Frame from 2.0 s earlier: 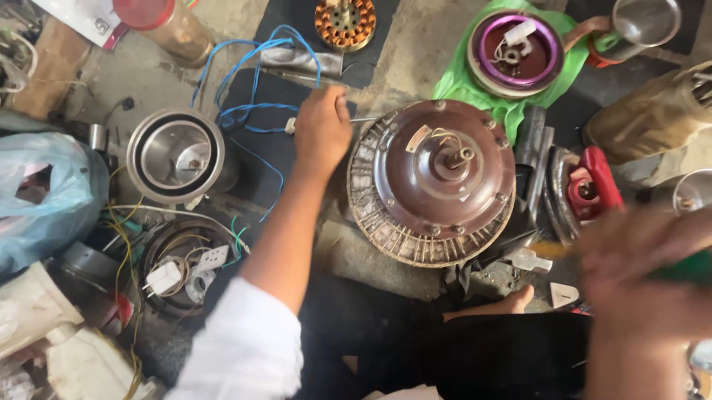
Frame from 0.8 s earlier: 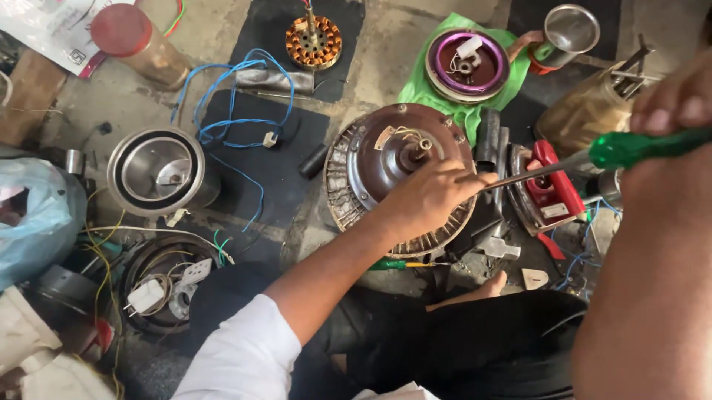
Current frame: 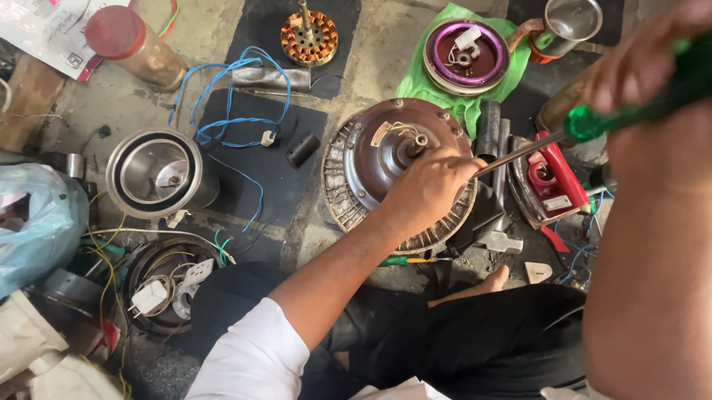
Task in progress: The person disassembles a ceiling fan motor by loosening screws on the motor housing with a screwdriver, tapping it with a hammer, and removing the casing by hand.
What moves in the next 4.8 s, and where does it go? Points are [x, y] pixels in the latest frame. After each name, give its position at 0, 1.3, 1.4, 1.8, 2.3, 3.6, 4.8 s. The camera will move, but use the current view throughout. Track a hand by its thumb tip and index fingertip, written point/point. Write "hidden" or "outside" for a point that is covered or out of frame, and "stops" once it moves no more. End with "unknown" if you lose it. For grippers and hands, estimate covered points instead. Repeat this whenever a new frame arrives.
brown ceiling fan motor: [405, 158] [405, 147] [404, 147] [405, 150] [407, 151] [409, 150] [409, 137]
large green-handled screwdriver: [573, 129] [559, 149] [559, 157] [610, 99] [596, 92] [591, 84] [591, 62]
left hand: [463, 174]/[479, 163] [369, 101]/[366, 94] [383, 88]/[369, 82] [348, 136]/[345, 119] [353, 136]/[344, 122] [352, 131]/[345, 112] [383, 196]/[378, 177]
right hand: [699, 56]/[657, 39] outside/[642, 80] outside/[670, 98] outside/[686, 53] outside/[676, 48] [686, 19]/[641, 41] [520, 102]/[531, 86]

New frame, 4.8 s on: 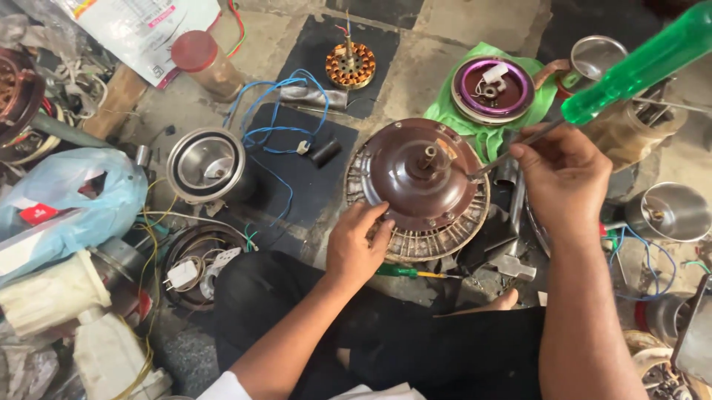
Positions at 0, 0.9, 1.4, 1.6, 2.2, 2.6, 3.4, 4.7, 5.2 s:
brown ceiling fan motor: [422, 173] [421, 181] [417, 186] [414, 185] [415, 184] [417, 186] [407, 183] [415, 192] [413, 191]
large green-handled screwdriver: [573, 113] [494, 246] [483, 262] stops
left hand: [390, 222]/[386, 204] [377, 213]/[374, 202] [378, 212]/[363, 209] [376, 212]/[366, 209] [379, 212]/[366, 206] [381, 210]/[363, 208] [358, 185]/[356, 179] [375, 146]/[375, 147] [375, 145]/[374, 146]
right hand: [515, 146]/[525, 132] [498, 207]/[503, 207] [469, 206]/[468, 196] [461, 208]/[475, 200] [461, 210]/[473, 197] [469, 207]/[475, 197] [437, 138]/[440, 128] [455, 161]/[455, 149] [454, 160]/[450, 151]

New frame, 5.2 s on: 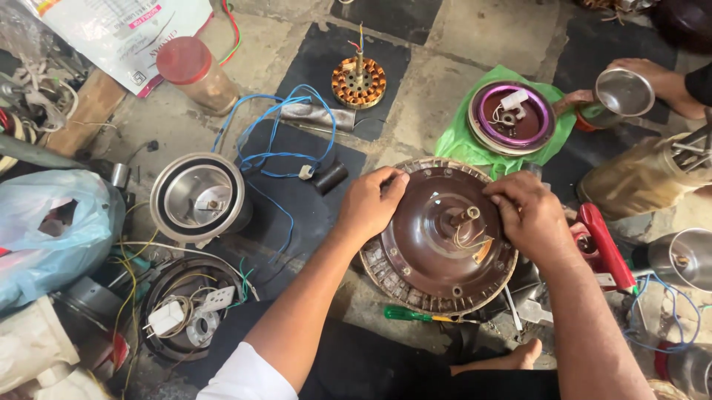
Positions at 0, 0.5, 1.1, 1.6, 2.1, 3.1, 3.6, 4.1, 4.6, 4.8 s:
brown ceiling fan motor: [447, 231] [449, 229] [450, 230] [449, 232] [447, 233] [446, 237] [456, 246] stops
left hand: [406, 178]/[402, 176] [407, 176]/[403, 174] [407, 176]/[403, 173] [407, 177]/[402, 175] [406, 181]/[400, 179] [413, 170]/[405, 171] [470, 171]/[469, 161] [501, 185]/[507, 175] [495, 180]/[491, 170] [411, 154]/[412, 142]
right hand: [495, 198]/[490, 188] [497, 199]/[494, 186] [495, 198]/[496, 185] [497, 200]/[491, 185] [494, 203]/[492, 188] [504, 198]/[504, 193] [495, 199]/[503, 188] [500, 189]/[508, 184] [498, 194]/[491, 177] [512, 193]/[513, 169]

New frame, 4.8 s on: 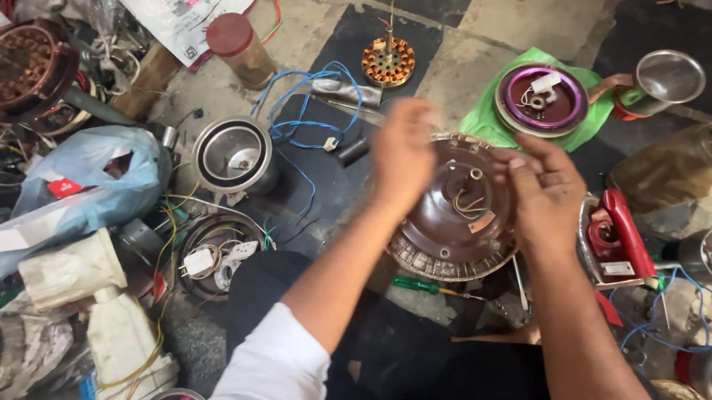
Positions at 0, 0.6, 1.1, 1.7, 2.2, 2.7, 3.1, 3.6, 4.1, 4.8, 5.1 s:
brown ceiling fan motor: [456, 202] [450, 205] [459, 205] [454, 209] [455, 200] [451, 187] [449, 188] [449, 190] [450, 198] stops
green screwdriver with yellow-sleeved shaft: [436, 289] [436, 289] [436, 289] [435, 291] [431, 311] [568, 316] [547, 294] [541, 284] [546, 276] [550, 263] [550, 253]
left hand: [423, 121]/[425, 110] [335, 216]/[333, 210] [425, 185]/[412, 149] [493, 190]/[446, 148] [468, 169]/[449, 145] [467, 153]/[459, 149] [465, 156]/[459, 151] [466, 159]/[460, 151] [469, 170]/[458, 154] [473, 173]/[459, 141] [472, 171]/[453, 143]
right hand: [516, 161]/[518, 139] [511, 182]/[507, 184] [520, 182]/[515, 184] [436, 323]/[430, 304] [448, 312]/[442, 304] [578, 356]/[575, 317] [556, 330]/[567, 304] [557, 331]/[557, 292] [547, 295]/[557, 273] [544, 277]/[558, 264] [549, 270]/[567, 274]

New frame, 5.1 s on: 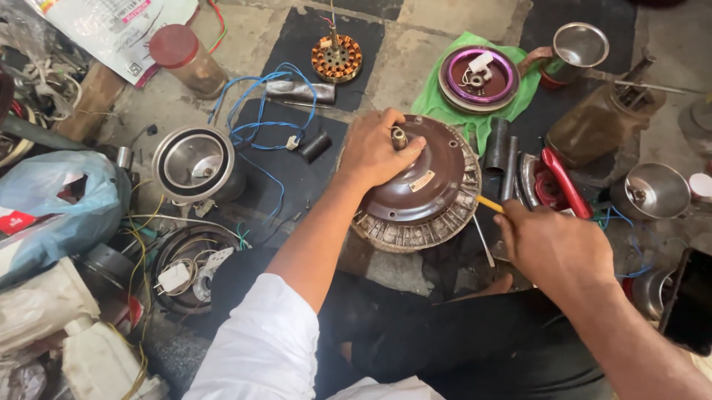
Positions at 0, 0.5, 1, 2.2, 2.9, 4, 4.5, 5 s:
brown ceiling fan motor: [408, 169] [408, 170] [411, 174] [423, 175] [421, 171] [420, 164] [413, 168] [411, 168]
green screwdriver with yellow-sleeved shaft: [504, 210] [496, 222] [490, 239] [499, 235] [511, 215] [647, 269] [604, 243] [602, 242]
small green screwdriver with bare steel shaft: [603, 236] [603, 236] [603, 236] [603, 236] [603, 236] [603, 236] [613, 239] [623, 242]
left hand: [424, 144]/[404, 120] [428, 147]/[399, 118] [439, 154]/[409, 117] [448, 156]/[418, 117] [447, 152]/[401, 118] [446, 143]/[408, 116] [440, 147]/[404, 120] [438, 147]/[400, 119]
right hand: [504, 223]/[519, 224] [499, 234]/[505, 225] [486, 250]/[484, 233] [497, 240]/[498, 224] [503, 222]/[509, 210] [613, 261]/[631, 265] [610, 253]/[617, 255] [594, 252]/[610, 253]

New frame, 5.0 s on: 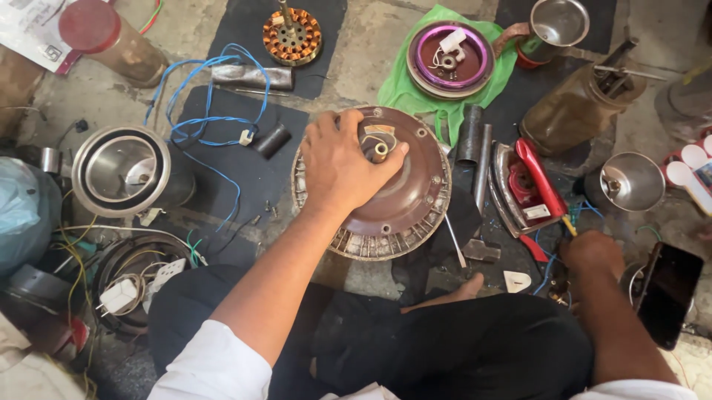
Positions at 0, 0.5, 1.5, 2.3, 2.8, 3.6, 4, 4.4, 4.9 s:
green screwdriver with yellow-sleeved shaft: [575, 233] [676, 284] [468, 186] [469, 202] [469, 205] [475, 187] [469, 193] [475, 192] [468, 183]
small green screwdriver with bare steel shaft: [597, 245] [608, 249] [270, 193] [276, 168] [292, 158] [300, 160] [311, 168] [291, 162] [310, 158]
left hand: [402, 151]/[359, 119] [388, 201]/[351, 147] [262, 199]/[270, 191] [269, 169]/[269, 169] [291, 160]/[276, 173] [300, 164]/[283, 167] [305, 181]/[293, 181] [290, 170]/[275, 173] [326, 165]/[322, 156]
right hand: [567, 244]/[582, 244] [628, 276]/[636, 276] [462, 192]/[467, 174] [466, 209]/[469, 193] [465, 211]/[467, 196] [476, 195]/[471, 184] [485, 209]/[480, 203] [474, 198]/[475, 185] [444, 164]/[446, 167]

